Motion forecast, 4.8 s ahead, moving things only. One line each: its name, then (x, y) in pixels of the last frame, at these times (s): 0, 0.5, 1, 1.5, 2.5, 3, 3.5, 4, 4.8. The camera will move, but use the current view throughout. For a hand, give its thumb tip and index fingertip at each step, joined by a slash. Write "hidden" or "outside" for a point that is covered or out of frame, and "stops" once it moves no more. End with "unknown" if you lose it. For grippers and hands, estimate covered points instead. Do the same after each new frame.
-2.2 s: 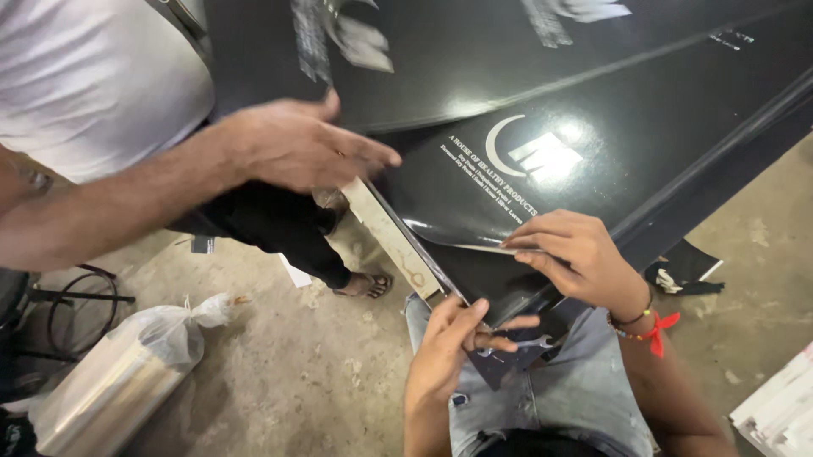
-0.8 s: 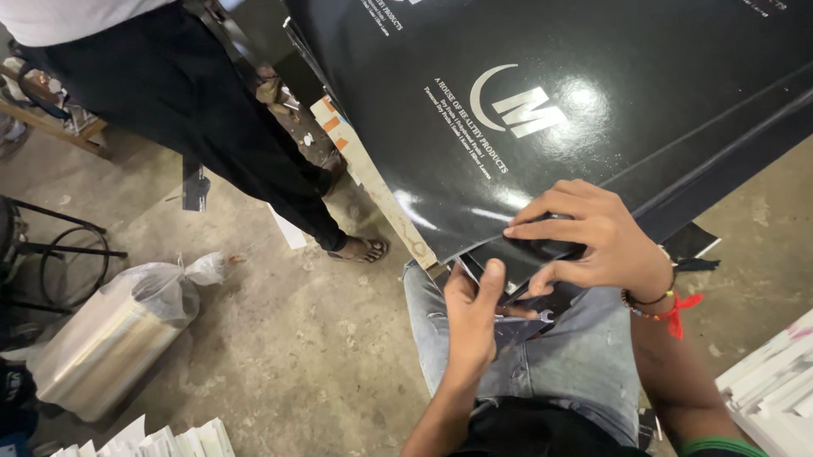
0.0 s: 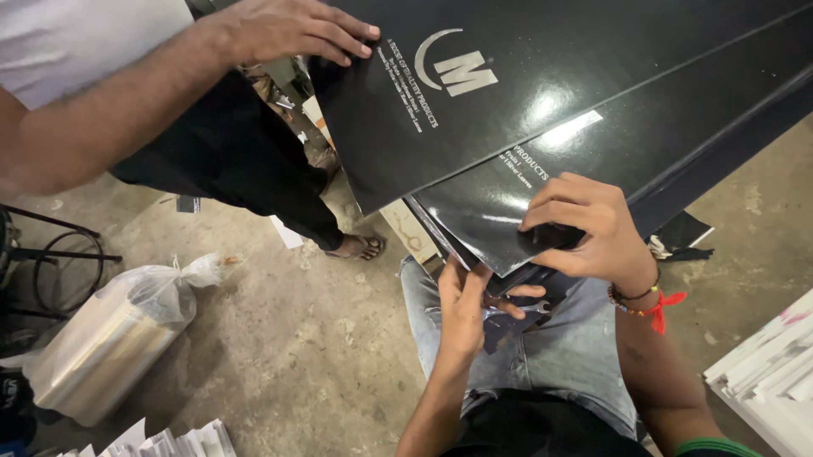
glossy black printed sheet: (610, 133) (597, 82) (587, 84) (570, 76) (533, 32) (533, 32) hidden hidden hidden
glossy black printed sheet: hidden hidden hidden hidden (608, 125) (591, 82) (595, 39) (582, 46) (575, 43)
right hand: (537, 251)/(531, 225) (541, 192)/(515, 169) (511, 234)/(452, 208) (476, 241)/(442, 188) (530, 240)/(544, 218) (538, 223)/(541, 202) (611, 118)/(612, 109) (468, 234)/(452, 198) (522, 277)/(500, 229)

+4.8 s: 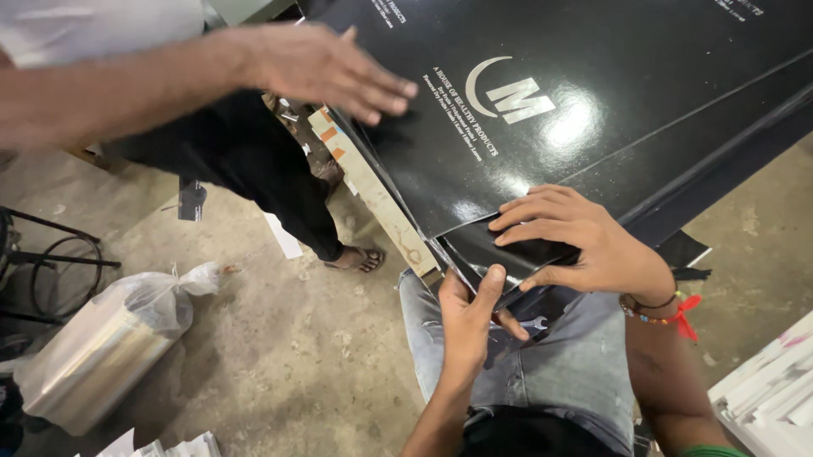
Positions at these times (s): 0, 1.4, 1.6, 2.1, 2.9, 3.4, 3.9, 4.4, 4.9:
glossy black printed sheet: (622, 178) (589, 91) (587, 87) (592, 75) (538, 65) hidden hidden hidden hidden
glossy black printed sheet: hidden hidden hidden hidden (611, 150) (582, 81) (559, 89) (556, 91) (569, 82)
left hand: (495, 268)/(497, 256) (497, 271)/(501, 252) (502, 281)/(503, 257) (504, 287)/(500, 254) (505, 269)/(497, 257) (495, 266)/(499, 253) (503, 275)/(499, 250) stops
right hand: (524, 292)/(503, 244) (482, 242)/(433, 213) (469, 260)/(444, 204) (488, 251)/(464, 202) (539, 281)/(519, 234) (574, 161)/(560, 148) (520, 225)/(450, 222) (519, 253)/(493, 211) (548, 284)/(515, 241)

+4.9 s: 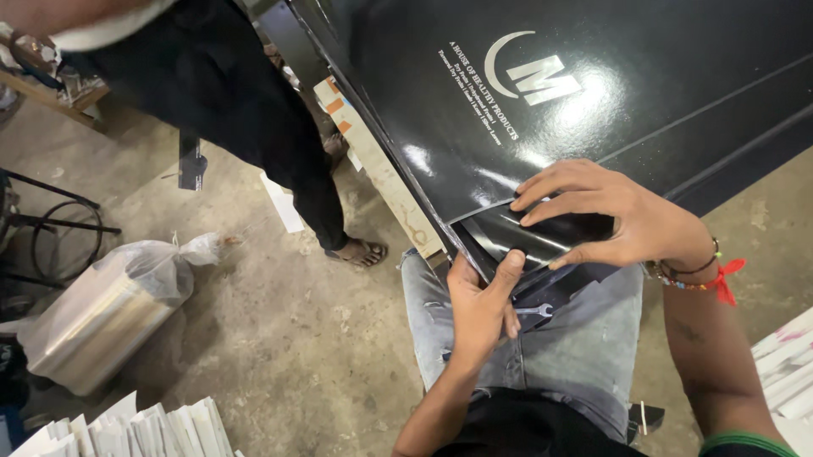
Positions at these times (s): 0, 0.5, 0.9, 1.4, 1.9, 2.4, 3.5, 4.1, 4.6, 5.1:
glossy black printed sheet: (559, 228) (632, 132) (626, 94) (609, 64) (615, 87) (587, 92) (472, 27) hidden hidden hidden
glossy black printed sheet: hidden hidden hidden hidden hidden hidden (615, 103) (585, 81) (570, 79) (589, 74)
left hand: (514, 254)/(506, 242) (493, 249)/(496, 240) (501, 261)/(503, 241) (505, 264)/(504, 247) (503, 266)/(501, 241) (504, 264)/(502, 251) (504, 251)/(502, 243) (502, 260)/(503, 250) (496, 261)/(503, 238) (499, 254)/(503, 248)
right hand: (557, 270)/(527, 224) (553, 257)/(531, 218) (558, 226)/(538, 203) (603, 129)/(579, 117) (543, 220)/(478, 207) (514, 175)/(459, 170) (562, 256)/(539, 214) (593, 155)/(569, 148) (526, 229)/(521, 201) (553, 272)/(523, 222)

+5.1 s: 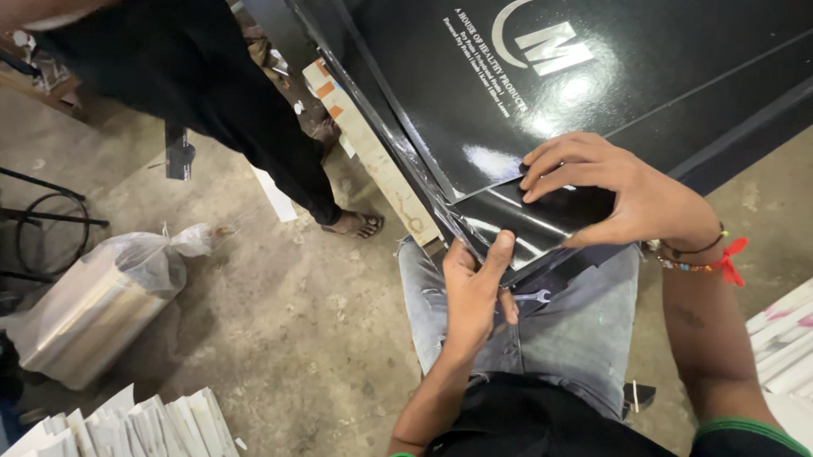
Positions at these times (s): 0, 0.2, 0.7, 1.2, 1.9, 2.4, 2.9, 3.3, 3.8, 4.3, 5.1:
glossy black printed sheet: (546, 216) (557, 213) (658, 78) (643, 20) (621, 27) (580, 34) (563, 15) (563, 15) hidden hidden hidden
glossy black printed sheet: hidden hidden hidden hidden hidden hidden (594, 112) (561, 93) (577, 7) outside outside
left hand: (504, 235)/(507, 229) (486, 235)/(495, 238) (493, 232)/(500, 219) (493, 234)/(499, 220) (496, 236)/(499, 229) (508, 240)/(510, 224) (515, 242)/(508, 213) (520, 229)/(512, 217) (505, 228)/(509, 211) (517, 242)/(515, 214) (515, 222)/(509, 218)
right hand: (562, 252)/(531, 200) (563, 247)/(539, 202) (568, 188)/(564, 167) (562, 206)/(555, 174) (580, 151)/(578, 133) (512, 172)/(470, 153) (540, 230)/(523, 197) (559, 250)/(525, 191) (605, 134)/(598, 108) (523, 172)/(477, 144) (565, 241)/(545, 188)

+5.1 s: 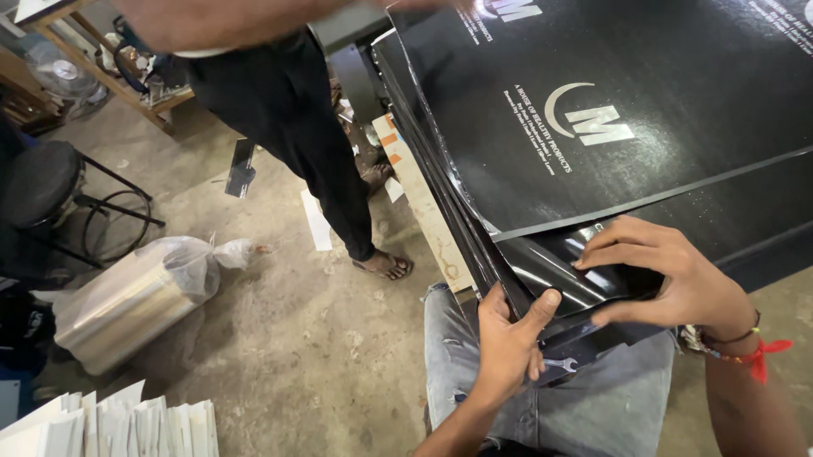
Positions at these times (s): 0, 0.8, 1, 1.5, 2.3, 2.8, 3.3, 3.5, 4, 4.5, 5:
glossy black printed sheet: (661, 216) (690, 198) (673, 166) (687, 149) (711, 125) (650, 73) (650, 73) (650, 73) hidden hidden hidden
glossy black printed sheet: hidden hidden hidden hidden hidden (571, 263) (670, 180) (672, 149) (698, 87) (666, 129) (669, 116)
left hand: (551, 291)/(544, 286) (542, 302)/(541, 284) (543, 302)/(542, 284) (543, 302)/(540, 291) (552, 302)/(548, 285) (550, 291)/(544, 279) (521, 286)/(529, 283) (534, 294)/(541, 276) (542, 306)/(542, 282) (550, 313)/(547, 286) (554, 301)/(546, 283)
right hand: (598, 319)/(585, 264) (605, 291)/(581, 262) (601, 258)/(573, 236) (599, 240)/(568, 203) (568, 292)/(561, 255) (581, 320)/(569, 266) (579, 287)/(577, 259) (596, 243)/(606, 232) (711, 173)/(710, 194) (567, 249)/(538, 231) (592, 317)/(575, 259)

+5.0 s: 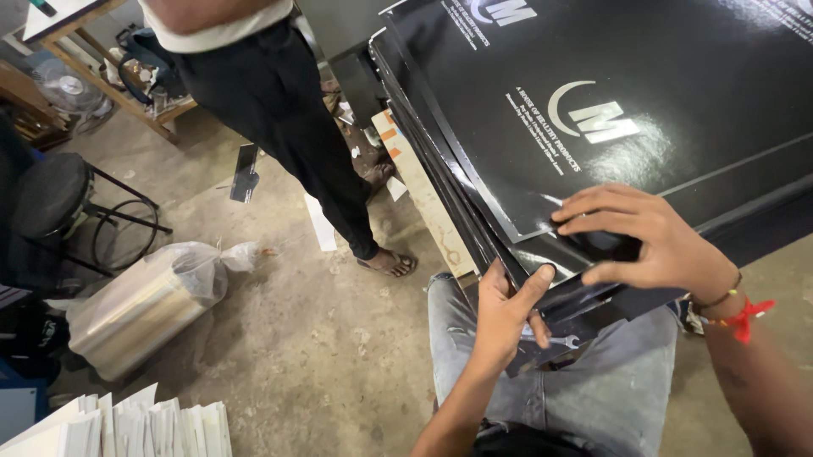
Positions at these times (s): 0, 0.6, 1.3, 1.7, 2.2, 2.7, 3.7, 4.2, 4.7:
glossy black printed sheet: (584, 248) (648, 163) (629, 86) (620, 81) (624, 95) (626, 100) hidden hidden hidden
glossy black printed sheet: hidden hidden hidden hidden hidden (580, 258) (649, 91) (640, 126) (602, 92)
left hand: (546, 272)/(539, 257) (522, 259)/(531, 258) (537, 278)/(539, 253) (542, 280)/(541, 263) (540, 283)/(542, 262) (538, 277)/(536, 265) (531, 278)/(534, 264) (532, 278)/(532, 267) (507, 269)/(511, 255)
right hand: (582, 283)/(564, 228) (587, 249)/(586, 223) (625, 193)/(630, 191) (575, 208)/(549, 188) (551, 255)/(531, 202) (579, 304)/(558, 245) (639, 178)/(629, 163) (579, 249)/(520, 235) (528, 224)/(495, 201)

